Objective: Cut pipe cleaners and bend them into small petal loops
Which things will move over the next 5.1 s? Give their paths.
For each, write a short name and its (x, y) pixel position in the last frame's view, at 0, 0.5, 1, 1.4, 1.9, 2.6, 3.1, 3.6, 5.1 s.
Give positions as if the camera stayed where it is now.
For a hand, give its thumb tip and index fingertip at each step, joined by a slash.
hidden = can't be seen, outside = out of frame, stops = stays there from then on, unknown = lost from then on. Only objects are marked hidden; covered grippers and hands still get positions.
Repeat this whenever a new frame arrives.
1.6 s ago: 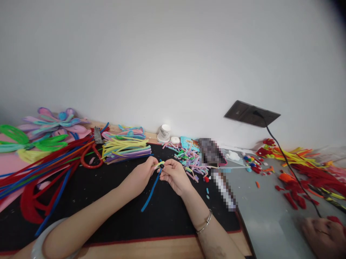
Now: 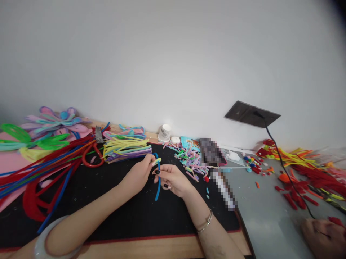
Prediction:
blue pipe cleaner: (159, 180) (160, 175) (163, 174) (157, 168) (157, 165) (166, 160) (172, 155) (172, 159) (169, 161)
folded yellow and mint pipe cleaner bunch: (157, 161) (157, 160) (160, 164) (158, 163) (160, 162) (162, 164) (163, 164) (163, 164) (159, 169)
left hand: (153, 163)/(155, 166) (152, 163)/(155, 165) (155, 166)/(157, 168) (154, 164)/(157, 166) (156, 166)/(163, 166) (155, 167)/(165, 163) (155, 167)/(167, 161) (154, 167)/(166, 164) (159, 167)/(159, 175)
right hand: (157, 171)/(155, 174) (159, 169)/(158, 171) (163, 166)/(164, 164) (160, 169)/(164, 158) (161, 169)/(160, 158) (164, 166)/(160, 157) (167, 161)/(166, 160) (168, 164)/(168, 157) (165, 169)/(163, 164)

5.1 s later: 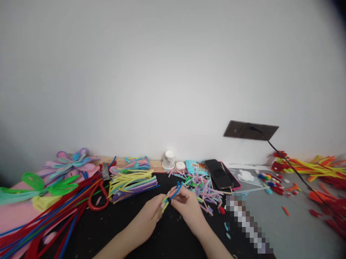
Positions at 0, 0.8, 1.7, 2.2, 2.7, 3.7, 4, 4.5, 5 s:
blue pipe cleaner: (175, 192) (172, 202) (175, 212) (172, 207) (174, 212) (177, 221) (177, 221) (174, 201) (173, 197)
folded yellow and mint pipe cleaner bunch: (165, 204) (164, 200) (167, 207) (165, 201) (167, 206) (170, 212) (170, 212) (164, 200) (163, 198)
left hand: (166, 202)/(166, 211) (165, 198)/(167, 207) (169, 205)/(163, 218) (166, 199)/(163, 213) (169, 204)/(167, 220) (170, 212)/(163, 227) (170, 214)/(163, 228) (165, 199)/(164, 214) (164, 197)/(163, 211)
right hand: (171, 203)/(169, 198) (171, 197)/(169, 194) (171, 195)/(172, 192) (172, 201)/(172, 183) (169, 197)/(172, 200) (172, 197)/(174, 204) (172, 197)/(175, 204) (170, 196)/(171, 200) (175, 195)/(170, 197)

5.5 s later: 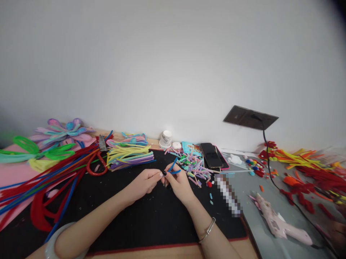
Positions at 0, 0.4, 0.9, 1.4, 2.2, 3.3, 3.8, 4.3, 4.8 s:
blue pipe cleaner: (171, 170) (172, 170) (170, 169) (169, 169) (165, 170) (164, 167) (164, 171) (157, 161) (154, 161)
folded yellow and mint pipe cleaner bunch: (162, 175) (163, 176) (163, 177) (162, 175) (161, 175) (164, 178) (157, 189) (157, 177) (159, 176)
left hand: (163, 172)/(162, 184) (164, 176)/(164, 185) (163, 179)/(160, 185) (161, 175)/(160, 184) (162, 172)/(158, 182) (163, 176)/(163, 187) (166, 180)/(164, 184) (161, 168)/(159, 170) (160, 167)/(160, 168)
right hand: (164, 171)/(165, 173) (167, 170)/(166, 178) (166, 170)/(170, 178) (166, 169)/(169, 177) (168, 171)/(166, 178) (167, 171)/(168, 179) (169, 170)/(168, 172) (163, 176)/(162, 177) (163, 174)/(160, 181)

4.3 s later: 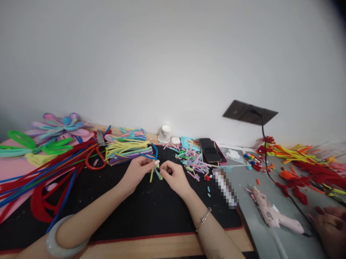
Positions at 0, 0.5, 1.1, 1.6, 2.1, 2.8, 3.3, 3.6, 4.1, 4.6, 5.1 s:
blue pipe cleaner: (156, 155) (153, 156) (150, 162) (149, 162) (147, 160) (146, 160) (146, 159) (146, 158) (146, 158) (152, 161) (161, 168)
folded yellow and mint pipe cleaner bunch: (156, 171) (158, 170) (159, 170) (159, 167) (160, 164) (161, 165) (162, 165) (161, 166) (158, 164) (162, 176) (163, 185)
left hand: (160, 162)/(158, 164) (159, 161)/(159, 162) (159, 163)/(157, 167) (160, 162)/(158, 165) (158, 159)/(155, 162) (158, 159)/(155, 162) (156, 158)/(154, 161) (158, 159)/(154, 161) (158, 158)/(154, 162) (161, 165)/(159, 171) (166, 175)/(165, 177)
right hand: (161, 170)/(161, 171) (162, 168)/(159, 175) (164, 169)/(164, 179) (165, 165)/(165, 178) (168, 163)/(168, 174) (169, 163)/(170, 170) (169, 160)/(170, 168) (170, 159)/(168, 166) (164, 166)/(166, 171) (173, 159)/(167, 162) (163, 167)/(168, 169)

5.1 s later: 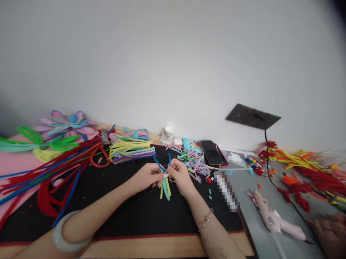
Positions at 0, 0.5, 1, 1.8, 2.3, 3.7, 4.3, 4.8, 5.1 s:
blue pipe cleaner: (164, 168) (163, 164) (161, 162) (156, 160) (158, 162) (162, 162) stops
folded yellow and mint pipe cleaner bunch: (165, 185) (168, 179) (164, 176) (165, 170) (166, 174) (165, 179) (165, 179) (163, 179) (159, 179)
left hand: (169, 176)/(167, 177) (166, 167)/(164, 169) (164, 164)/(163, 167) (163, 161)/(159, 167) (165, 164)/(162, 166) (167, 167)/(163, 169) (165, 164)/(159, 169) (164, 164)/(158, 168) (161, 164)/(157, 169)
right hand: (165, 167)/(171, 170) (163, 169)/(167, 168) (162, 170)/(162, 178) (165, 164)/(167, 174) (165, 165)/(165, 175) (169, 166)/(163, 163) (168, 168)/(163, 165) (167, 168)/(165, 170) (167, 169)/(167, 173)

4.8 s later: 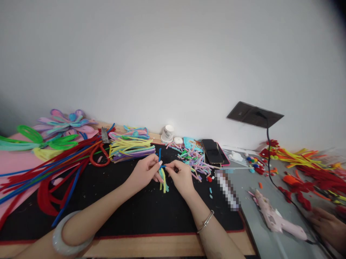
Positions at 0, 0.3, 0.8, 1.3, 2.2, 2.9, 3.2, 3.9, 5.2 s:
blue pipe cleaner: (161, 162) (161, 163) (160, 162) (158, 158) (156, 160) (154, 166) (150, 177) (160, 168) (163, 167)
folded yellow and mint pipe cleaner bunch: (163, 178) (160, 178) (160, 174) (161, 174) (161, 171) (165, 172) (163, 178) (165, 172) (166, 170)
left hand: (164, 163)/(158, 167) (161, 163)/(158, 168) (160, 162)/(157, 166) (163, 162)/(161, 164) (162, 161)/(159, 163) (155, 157)/(158, 159) (161, 175)/(157, 178) (163, 172)/(161, 172) (165, 167)/(161, 170)
right hand: (167, 167)/(165, 169) (168, 168)/(167, 172) (163, 171)/(160, 172) (165, 168)/(161, 175) (162, 169)/(160, 176) (166, 171)/(166, 180) (163, 176)/(164, 185) (167, 170)/(165, 176) (169, 166)/(169, 168)

